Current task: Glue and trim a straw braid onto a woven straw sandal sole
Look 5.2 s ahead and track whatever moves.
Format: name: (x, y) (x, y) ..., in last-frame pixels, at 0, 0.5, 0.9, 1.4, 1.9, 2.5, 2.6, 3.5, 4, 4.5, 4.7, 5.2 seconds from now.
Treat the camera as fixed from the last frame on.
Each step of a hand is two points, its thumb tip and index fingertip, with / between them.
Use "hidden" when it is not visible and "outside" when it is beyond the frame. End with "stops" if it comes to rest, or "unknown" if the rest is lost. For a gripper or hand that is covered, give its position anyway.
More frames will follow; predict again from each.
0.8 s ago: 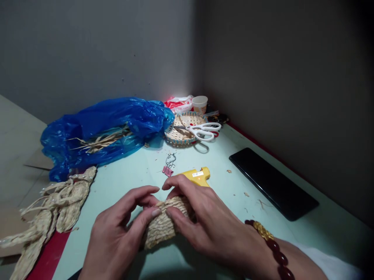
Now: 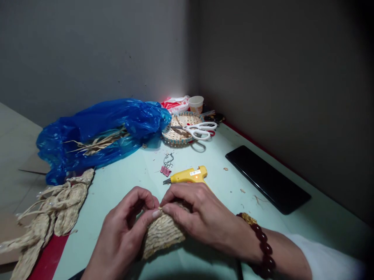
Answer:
woven straw sandal sole: (164, 231) (162, 218) (164, 219) (164, 224) (169, 219) (169, 230) (168, 230) (153, 254) (158, 248) (145, 231) (141, 222) (122, 211)
left hand: (161, 202)/(153, 208) (154, 202)/(159, 204) (158, 204)/(155, 203) (159, 204)/(153, 211) (161, 207)/(168, 209) (166, 214)/(168, 212) (165, 211)/(164, 207) (147, 231)/(155, 240) (152, 230)/(157, 244) (139, 219)/(142, 225) (127, 213)/(131, 207) (108, 213)/(117, 206)
right hand: (163, 207)/(163, 215) (167, 205)/(165, 179) (174, 212)/(158, 174) (173, 215)/(160, 177) (174, 209)/(165, 175) (176, 222)/(160, 183) (175, 220)/(161, 179) (158, 219)/(151, 222) (160, 218)/(156, 224) (168, 190)/(175, 191) (168, 187)/(173, 194) (159, 198)/(164, 186)

